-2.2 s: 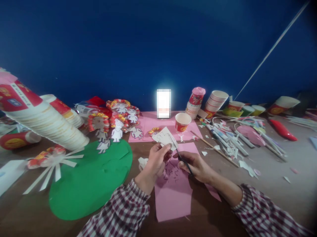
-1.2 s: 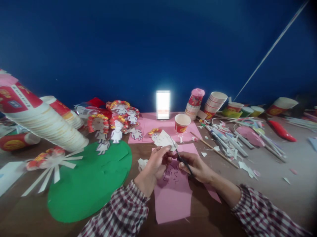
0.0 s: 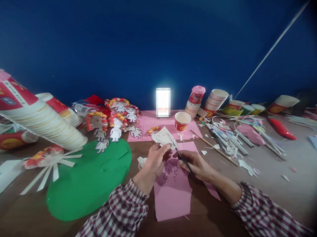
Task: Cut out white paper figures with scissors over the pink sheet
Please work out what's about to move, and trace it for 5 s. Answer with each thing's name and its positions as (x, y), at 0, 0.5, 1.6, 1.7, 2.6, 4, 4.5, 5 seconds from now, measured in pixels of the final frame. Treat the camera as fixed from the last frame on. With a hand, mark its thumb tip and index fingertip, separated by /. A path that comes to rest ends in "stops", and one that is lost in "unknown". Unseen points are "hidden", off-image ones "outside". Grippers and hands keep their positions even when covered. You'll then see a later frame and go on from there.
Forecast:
right hand: (177, 163)/(176, 162) (178, 162)/(174, 159) (176, 161)/(173, 157) stops

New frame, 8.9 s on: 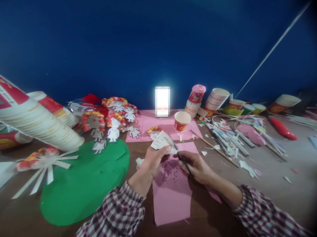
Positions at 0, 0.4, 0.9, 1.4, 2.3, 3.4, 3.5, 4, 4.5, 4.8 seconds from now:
right hand: (177, 163)/(173, 158) (177, 163)/(174, 159) (176, 164)/(173, 160) (176, 163)/(174, 162) (176, 163)/(173, 160) (176, 164)/(173, 163) (176, 164)/(174, 163) (175, 164)/(175, 166) (175, 164)/(172, 163) (175, 164)/(171, 161)

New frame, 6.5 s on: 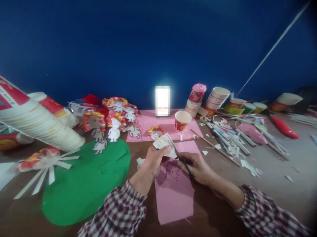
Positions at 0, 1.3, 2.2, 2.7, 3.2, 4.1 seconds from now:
white paper piece with drawn figure: (165, 144) (163, 143) (160, 137) (165, 137) (168, 138) (167, 139)
left hand: (172, 146)/(170, 145) (170, 146)/(169, 147) (167, 143)/(162, 140) (167, 143)/(163, 140) stops
right hand: (176, 163)/(175, 164) (176, 164)/(174, 160) (177, 165)/(176, 162) (178, 163)/(176, 161) (181, 156)/(178, 154) (179, 162)/(176, 160)

